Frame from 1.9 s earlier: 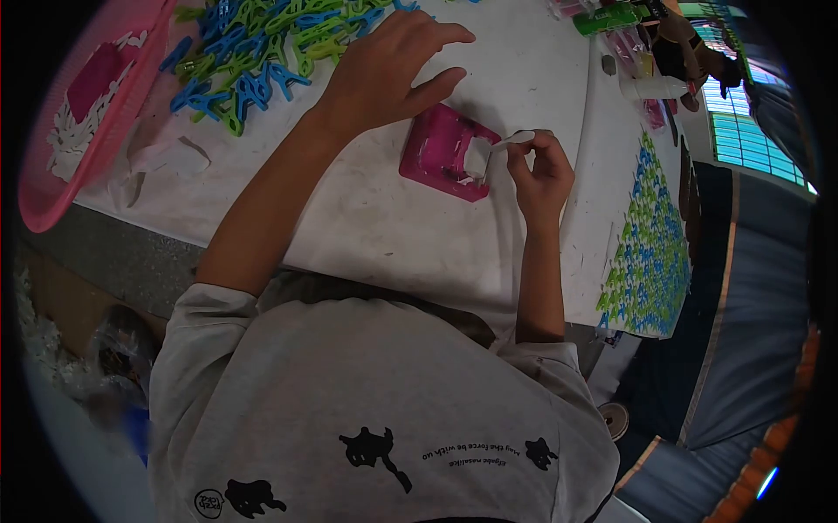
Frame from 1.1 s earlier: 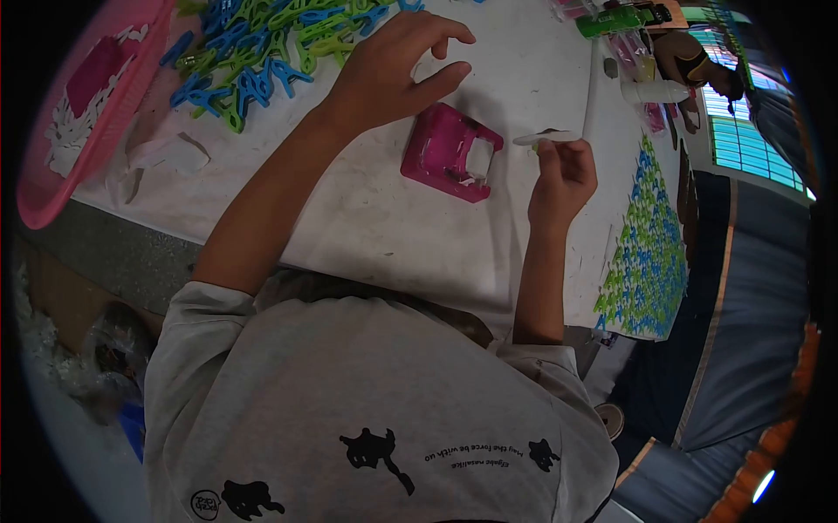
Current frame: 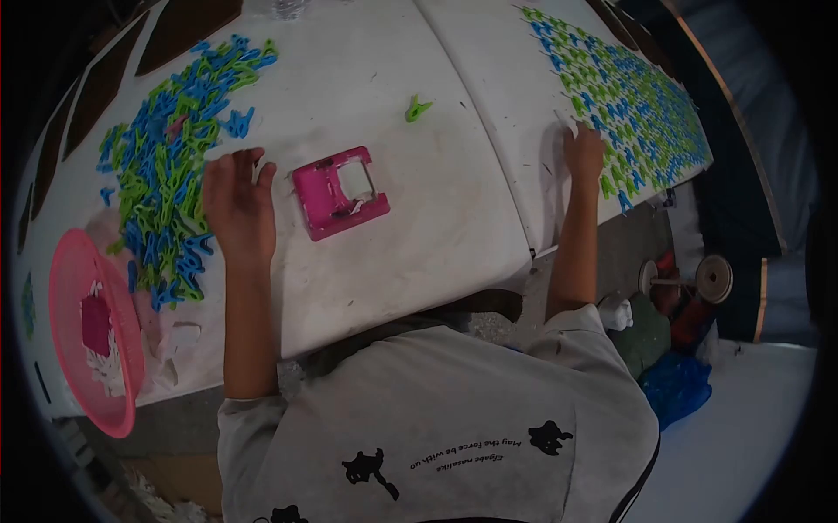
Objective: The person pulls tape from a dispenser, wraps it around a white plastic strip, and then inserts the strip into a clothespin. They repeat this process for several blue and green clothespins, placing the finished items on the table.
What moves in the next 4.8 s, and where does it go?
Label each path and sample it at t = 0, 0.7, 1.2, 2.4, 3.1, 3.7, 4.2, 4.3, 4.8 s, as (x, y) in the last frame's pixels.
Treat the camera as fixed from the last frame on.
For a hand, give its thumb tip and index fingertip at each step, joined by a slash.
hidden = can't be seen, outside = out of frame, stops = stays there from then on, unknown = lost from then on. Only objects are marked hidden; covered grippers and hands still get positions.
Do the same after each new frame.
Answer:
white-handled needle tool: (567, 124) (410, 163) (420, 155) (413, 152) (420, 162) (410, 159) (409, 168) stops
left hand: (226, 164)/(229, 153) (296, 136)/(294, 136) (296, 137)/(293, 135) (293, 137)/(287, 137) (305, 136)/(297, 136) (308, 136)/(302, 138) (315, 149)/(309, 152) stops
right hand: (568, 131)/(577, 127) (402, 163)/(407, 151) (419, 147)/(421, 144) (423, 145)/(417, 144) (415, 157)/(415, 153) (399, 157)/(400, 151) (395, 168)/(397, 161) stops

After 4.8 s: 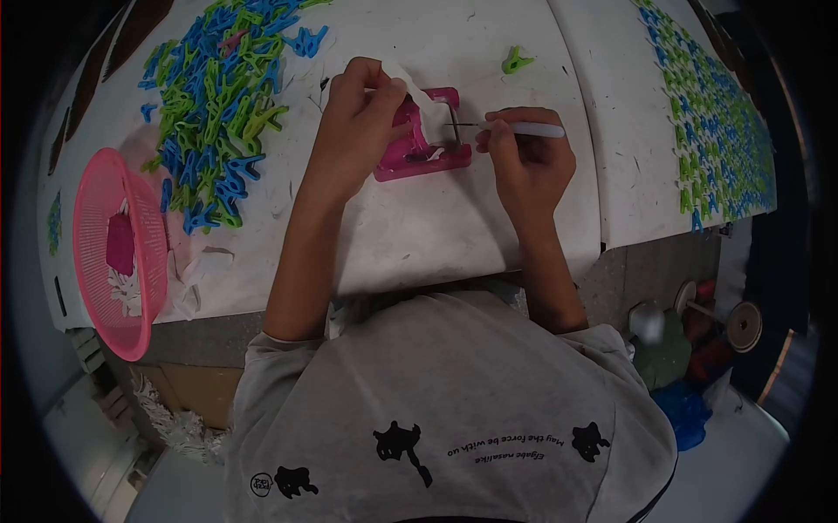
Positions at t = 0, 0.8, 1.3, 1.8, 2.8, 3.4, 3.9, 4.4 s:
white plastic strip: (410, 86) (403, 87) (402, 87) (401, 88) (394, 86) (369, 70) stops
left hand: (400, 81)/(392, 83) (396, 81)/(392, 89) (394, 83)/(388, 91) (392, 84)/(388, 90) (379, 77)/(373, 87) (340, 62)/(342, 65) stops
right hand: (497, 121)/(500, 115) (503, 121)/(506, 117) (505, 121)/(509, 117) (499, 122)/(504, 116) (506, 114)/(509, 110) (513, 108)/(513, 105) stops

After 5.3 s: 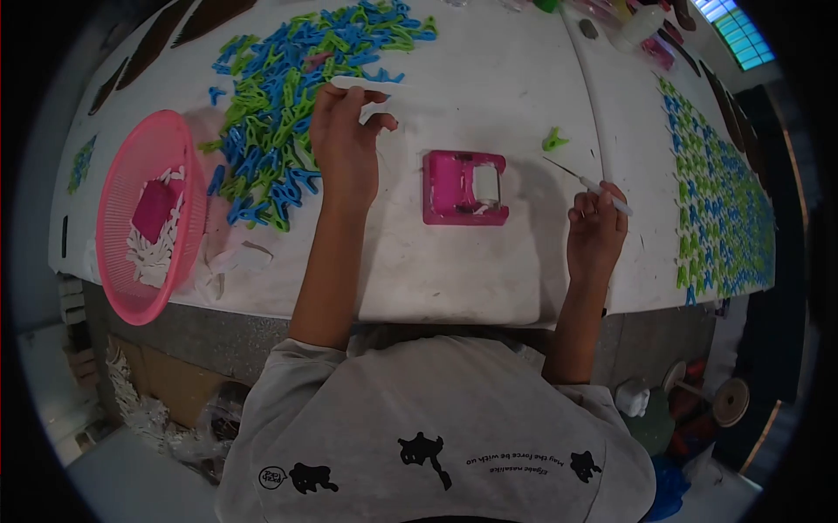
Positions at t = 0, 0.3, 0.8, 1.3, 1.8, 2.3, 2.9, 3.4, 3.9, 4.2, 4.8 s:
white plastic strip: (367, 86) (262, 90) (110, 411) (117, 415) (167, 279) (439, 163) (467, 172) (489, 180) (497, 190) (499, 189) (494, 163)
white-handled needle tool: (589, 184) (548, 190) (295, 285) (224, 280) (232, 273) (239, 267) stops
left hand: (353, 88)/(356, 91) (234, 117)/(243, 103) (119, 428)/(103, 405) (125, 434)/(110, 414) (145, 306)/(148, 278) (433, 170)/(422, 159) (474, 188)/(473, 173) (468, 188)/(476, 171) (468, 190)/(472, 180) (480, 189)/(485, 178) (396, 115)/(395, 109)
right hand: (605, 196)/(600, 185) (554, 199)/(556, 191) (300, 291)/(299, 277) (242, 284)/(235, 274) (309, 293)/(284, 275) (563, 209)/(572, 188) (508, 190)/(511, 184) (531, 193)/(531, 190) (538, 197)/(536, 186) (512, 202)/(513, 187) (494, 172)/(505, 157)

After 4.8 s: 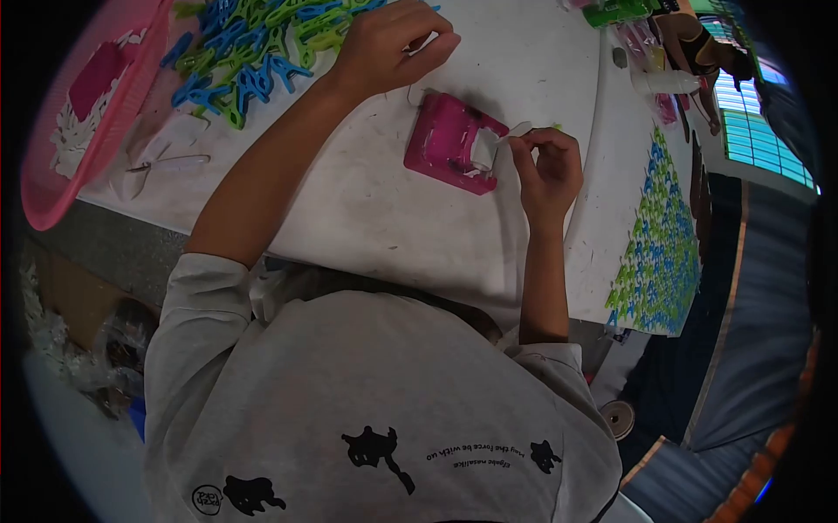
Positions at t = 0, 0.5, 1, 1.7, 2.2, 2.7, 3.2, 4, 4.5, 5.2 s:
white plastic strip: (513, 135) (504, 134) (487, 138) (488, 139) (502, 151) (529, 159) (542, 162) (509, 80) (522, 85) (529, 92)
green clothespin: (557, 127) (557, 127) (557, 127) (557, 127) (557, 127) (557, 127) (555, 130) (553, 134) (591, 157) (571, 153)
left hand: (431, 41)/(433, 35) (439, 43)/(441, 37) (441, 45)/(442, 39) (441, 46)/(441, 41) (443, 49)/(444, 43) (469, 72)/(471, 66) (512, 160)/(523, 154) (495, 87)/(498, 85) (502, 101)/(507, 92) (511, 100)/(527, 77)
right hand: (509, 143)/(529, 134) (504, 144)/(521, 134) (497, 147)/(500, 133) (503, 152)/(501, 137) (523, 164)/(513, 148) (550, 172)/(536, 153) (543, 170)/(545, 129) (563, 143)/(568, 123) (582, 169)/(602, 137) (576, 177)/(572, 155)

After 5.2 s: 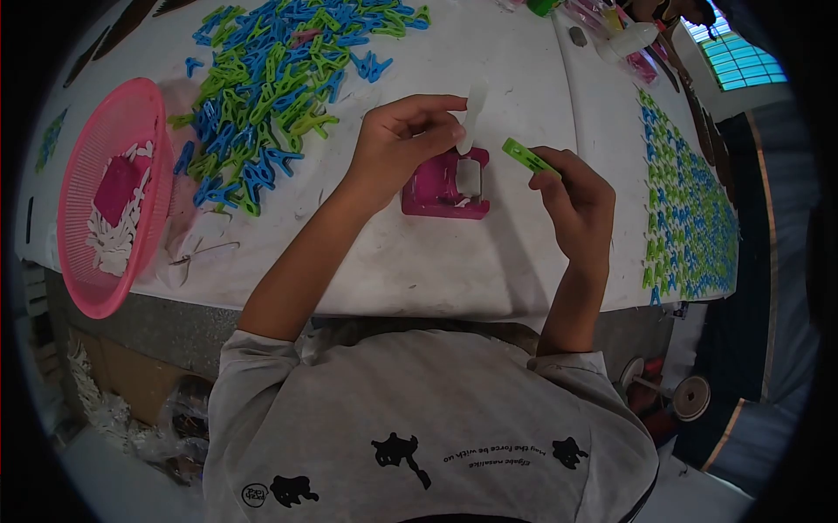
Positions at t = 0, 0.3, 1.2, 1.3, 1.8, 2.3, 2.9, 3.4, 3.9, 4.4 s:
white plastic strip: (471, 119) (480, 125) (488, 140) (489, 140) (490, 143) (488, 141) (490, 145) (478, 146) (474, 149) (472, 158)
green clothespin: (529, 158) (515, 157) (508, 154) (508, 155) (508, 156) (505, 153) (510, 152) (499, 153) stops
left hand: (457, 133)/(465, 105) (462, 140)/(470, 114) (469, 153)/(480, 130) (469, 154)/(480, 132) (469, 154)/(480, 134) (464, 153)/(476, 134) (451, 137)/(462, 115) (420, 108)/(416, 95) stops
right hand: (539, 178)/(531, 159) (525, 176)/(520, 149) (515, 172)/(510, 149) (516, 173)/(510, 150) (515, 174)/(511, 151) (510, 170)/(504, 148) (496, 160)/(497, 145) (483, 159)/(485, 148) stops

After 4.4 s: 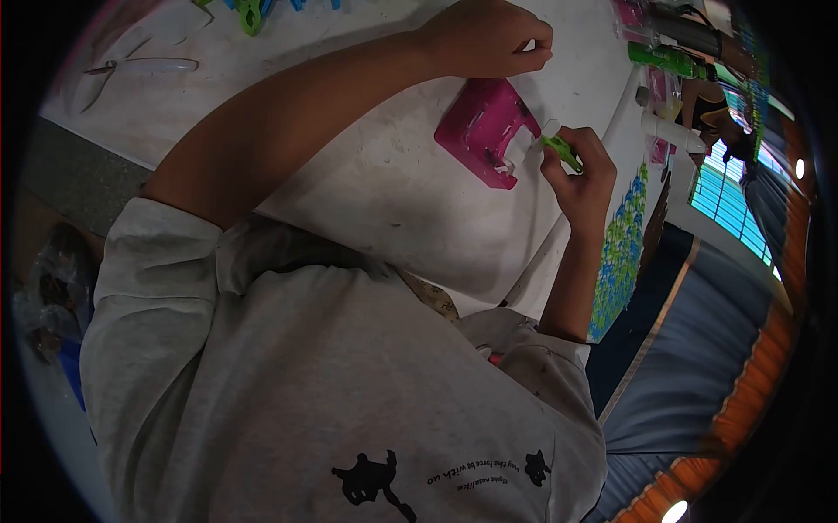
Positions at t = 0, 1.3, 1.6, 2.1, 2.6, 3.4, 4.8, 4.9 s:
white plastic strip: (542, 137) (531, 147) (532, 147) (535, 153) (541, 156) (634, 245) (641, 206) (633, 194)
green clothespin: (562, 152) (549, 158) (550, 159) (552, 162) (555, 166) (640, 252) (634, 217) (625, 204)
right hand: (547, 150)/(557, 135) (537, 158)/(546, 141) (538, 161)/(547, 143) (542, 166)/(549, 150) (551, 172)/(554, 155) (609, 239)/(649, 237) (630, 228)/(640, 207) (621, 214)/(631, 197)

